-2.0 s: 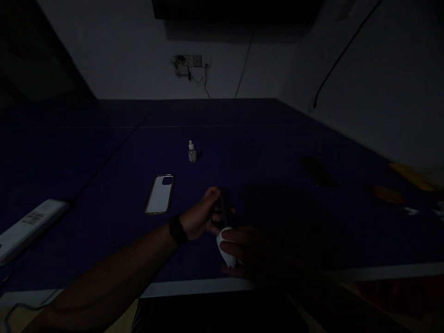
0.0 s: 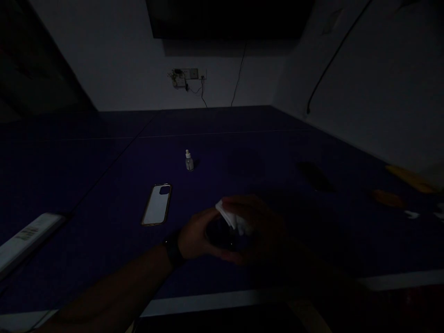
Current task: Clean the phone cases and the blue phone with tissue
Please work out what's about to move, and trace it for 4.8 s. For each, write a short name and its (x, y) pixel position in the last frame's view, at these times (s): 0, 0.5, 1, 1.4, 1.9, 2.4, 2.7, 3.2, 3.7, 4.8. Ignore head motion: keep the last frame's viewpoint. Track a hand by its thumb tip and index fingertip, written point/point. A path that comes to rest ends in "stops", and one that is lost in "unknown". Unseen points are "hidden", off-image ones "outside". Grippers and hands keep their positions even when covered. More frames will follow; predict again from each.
blue phone: (223, 233) (220, 234) (220, 233) (222, 235) (223, 234) (225, 241) (226, 243) (228, 225) (220, 221) (222, 230)
white tissue: (233, 218) (233, 225) (234, 243) (234, 227) (236, 219) (238, 231) (240, 230) (248, 227) (237, 212) (235, 232)
left hand: (234, 256)/(234, 213) (233, 256)/(232, 213) (235, 261)/(235, 217) (236, 268)/(235, 215) (237, 266)/(235, 215) (239, 278)/(241, 222) (239, 281)/(242, 225) (230, 233)/(225, 204) (231, 254)/(224, 198) (223, 268)/(228, 201)
right hand: (223, 254)/(223, 207) (220, 260)/(220, 206) (235, 272)/(233, 250) (234, 256)/(231, 224) (231, 255)/(231, 212) (259, 252)/(237, 232) (254, 256)/(235, 237) (251, 234)/(245, 213) (246, 232)/(232, 220) (240, 250)/(229, 234)

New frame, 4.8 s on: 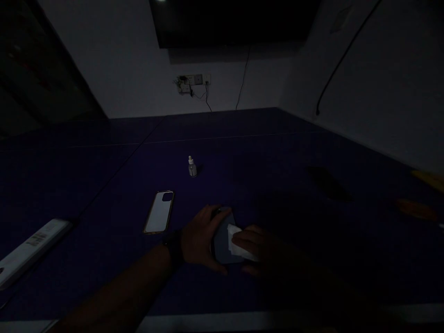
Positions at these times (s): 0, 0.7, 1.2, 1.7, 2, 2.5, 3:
white tissue: (239, 243) (237, 210) (231, 209) (228, 214) (227, 214) (231, 209) (228, 216)
left hand: (226, 284)/(231, 209) (227, 282)/(220, 201) (233, 272)/(217, 200) (233, 271)/(218, 201) (233, 269)/(218, 201) (233, 273)/(218, 201) (232, 273)/(219, 202)
right hand: (244, 263)/(232, 246) (237, 219)/(233, 215) (238, 214)/(228, 213) (236, 217)/(229, 223) (236, 215)/(229, 218) (237, 213)/(229, 217) (235, 216)/(230, 221)

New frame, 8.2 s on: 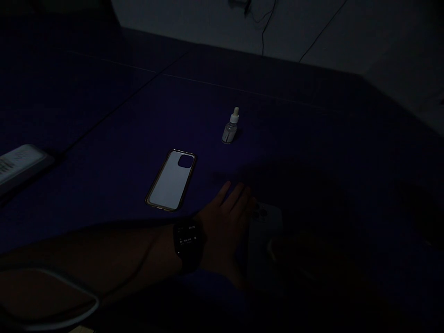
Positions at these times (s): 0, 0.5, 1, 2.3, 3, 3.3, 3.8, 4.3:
white tissue: hidden hidden (274, 253) (278, 233) (274, 263) (272, 249) (274, 251) (272, 246)
left hand: (257, 266)/(256, 203) (256, 274)/(254, 203) (253, 250)/(255, 202) (249, 242)/(258, 202) (248, 239)/(253, 201) (249, 240)/(255, 202) (250, 239)/(256, 202) (242, 220)/(255, 200)

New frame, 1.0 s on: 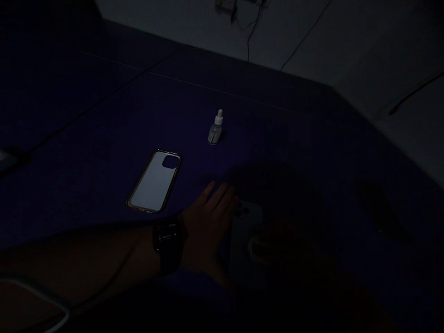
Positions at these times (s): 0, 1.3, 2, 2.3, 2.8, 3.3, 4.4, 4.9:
white tissue: (255, 248) (259, 229) (255, 257) (254, 245) (255, 246) (254, 241) (250, 269) (253, 277)
left hand: (237, 247)/(238, 201) (233, 239)/(241, 201) (232, 237)/(237, 200) (232, 237)/(238, 200) (234, 237)/(239, 201) (227, 219)/(238, 199) stops
right hand: (258, 244)/(255, 241) (250, 223)/(261, 229) (245, 246)/(254, 248) (243, 239)/(256, 244) (246, 239)/(258, 243) (244, 240)/(255, 243) (243, 249)/(255, 252) (249, 252)/(245, 237)

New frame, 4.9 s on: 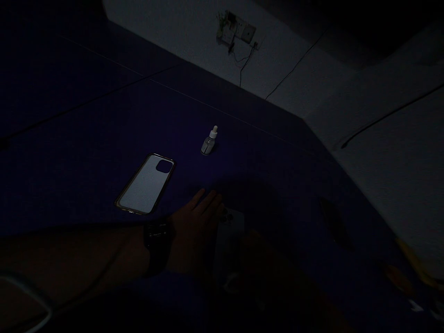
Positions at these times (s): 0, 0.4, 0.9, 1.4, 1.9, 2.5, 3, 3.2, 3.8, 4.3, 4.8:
white tissue: (232, 281) (233, 257) (232, 260) (230, 252) (231, 244) (219, 265) (221, 250) (222, 244) (231, 226) stops
left hand: (212, 226)/(224, 207) (214, 232)/(225, 208) (211, 226)/(223, 208) (216, 233)/(225, 209) (220, 266)/(225, 211) (215, 234)/(223, 208) (214, 229)/(224, 207) (213, 227)/(224, 207) (214, 235)/(225, 207) (211, 223)/(223, 206) (213, 231)/(224, 208)
right hand: (230, 257)/(227, 243) (225, 249)/(236, 252) (227, 247)/(233, 242) (224, 246)/(234, 249) (221, 240)/(231, 242) (208, 256)/(218, 247) unknown

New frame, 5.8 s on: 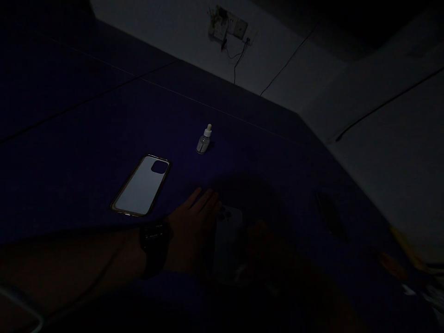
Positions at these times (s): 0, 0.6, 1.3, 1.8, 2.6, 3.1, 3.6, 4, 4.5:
white tissue: (243, 274) (233, 274) (238, 246) (242, 218) (247, 244) (249, 242) (246, 227) (252, 223) (255, 229)
left hand: (212, 230)/(222, 205) (217, 268)/(222, 207) (219, 258)/(223, 208) (219, 256)/(224, 208) (216, 249)/(223, 207) (212, 233)/(223, 206) (212, 235)/(221, 205) (216, 262)/(222, 207) (218, 245)/(222, 207)
right hand: (235, 266)/(228, 250) (231, 270)/(224, 252) (228, 244)/(238, 245) (235, 205)/(243, 215) (231, 227)/(245, 233) (233, 225)/(246, 231) (234, 215)/(246, 224) (244, 204)/(247, 209) (247, 210)/(248, 209)

